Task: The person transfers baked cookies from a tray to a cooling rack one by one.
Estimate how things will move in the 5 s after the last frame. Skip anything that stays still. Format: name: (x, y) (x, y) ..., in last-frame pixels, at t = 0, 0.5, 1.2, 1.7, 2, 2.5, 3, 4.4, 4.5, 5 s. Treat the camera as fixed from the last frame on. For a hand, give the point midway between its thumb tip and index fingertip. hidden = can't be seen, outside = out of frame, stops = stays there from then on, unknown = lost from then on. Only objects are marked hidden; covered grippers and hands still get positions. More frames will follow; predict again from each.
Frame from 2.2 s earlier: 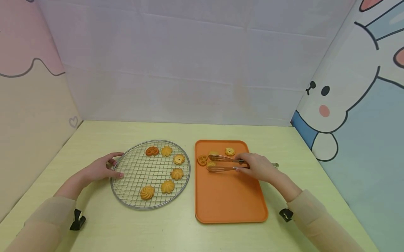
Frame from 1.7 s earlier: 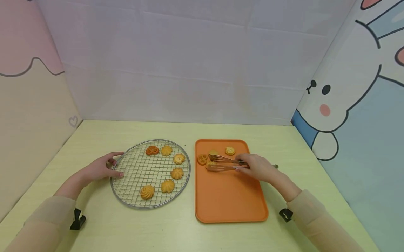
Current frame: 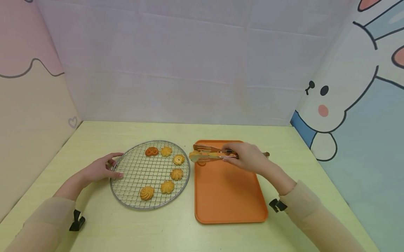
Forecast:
metal tongs: (224, 153) (215, 149) (199, 148) (189, 151) (187, 153) (184, 157) (185, 156) (231, 144) (235, 144) (248, 147)
golden swirl cookie: (195, 155) (185, 151) (171, 151) (162, 155) (161, 158) (161, 163) stops
right hand: (221, 156) (212, 151) (196, 149) (187, 153) (184, 155) (182, 159) (183, 158) (227, 146) (231, 145) (245, 147)

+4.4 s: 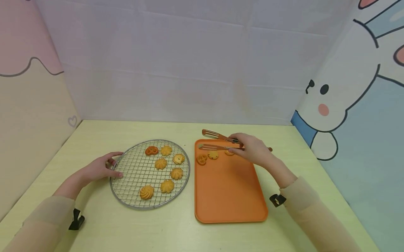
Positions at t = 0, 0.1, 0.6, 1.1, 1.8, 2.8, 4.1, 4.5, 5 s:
metal tongs: (231, 143) (235, 143) (249, 146) (254, 148) (252, 151) (251, 154) (251, 153) (250, 150) (245, 146)
pale ring cookie: (229, 152) (229, 152) (229, 152) (229, 152) (229, 152) (229, 149) (228, 149) (227, 146) (218, 141)
right hand: (228, 145) (232, 145) (245, 146) (250, 149) (249, 153) (248, 156) (248, 155) (247, 153) (242, 149)

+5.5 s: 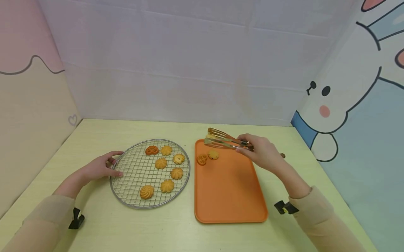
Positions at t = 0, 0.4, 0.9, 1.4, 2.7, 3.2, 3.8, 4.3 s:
metal tongs: (239, 143) (230, 143) (214, 145) (199, 152) (178, 171) (178, 170) (181, 168) (188, 162)
pale ring cookie: (210, 138) (200, 137) (186, 141) (169, 150) (153, 176) stops
right hand: (235, 146) (227, 144) (212, 147) (197, 154) (174, 173) (173, 172) (177, 170) (184, 163)

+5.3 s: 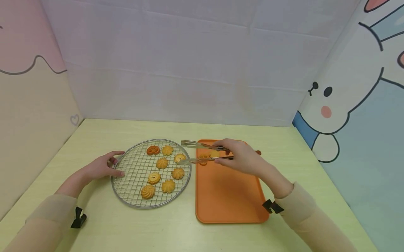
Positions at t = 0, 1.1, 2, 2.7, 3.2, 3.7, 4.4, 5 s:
metal tongs: (216, 153) (238, 150) (239, 154) (238, 155) (238, 155) (238, 155) (239, 152) (235, 147)
golden chocolate chip cookie: (214, 155) (214, 155) (214, 155) (214, 155) (215, 154) (214, 153) (214, 151) (208, 146)
right hand: (212, 155) (234, 151) (235, 156) (234, 156) (234, 156) (234, 155) (235, 153) (232, 149)

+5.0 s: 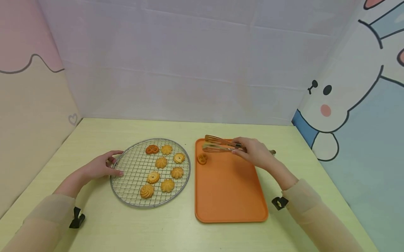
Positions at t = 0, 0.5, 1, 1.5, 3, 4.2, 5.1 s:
metal tongs: (234, 146) (229, 142) (219, 137) (204, 137) (171, 154) (170, 160) (179, 152)
golden chocolate chip cookie: (207, 146) (200, 140) (188, 134) (173, 134) (147, 157) (148, 165) (148, 165)
right hand: (231, 148) (225, 144) (215, 139) (200, 137) (168, 155) (167, 161) (176, 152)

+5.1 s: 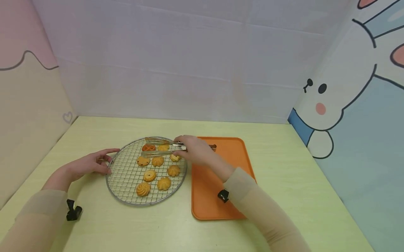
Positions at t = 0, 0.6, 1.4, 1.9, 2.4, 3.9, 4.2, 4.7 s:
metal tongs: (175, 147) (194, 143) (221, 147) (227, 150) (229, 153) (224, 155) stops
right hand: (172, 148) (191, 144) (216, 148) (223, 151) (225, 155) (220, 156) stops

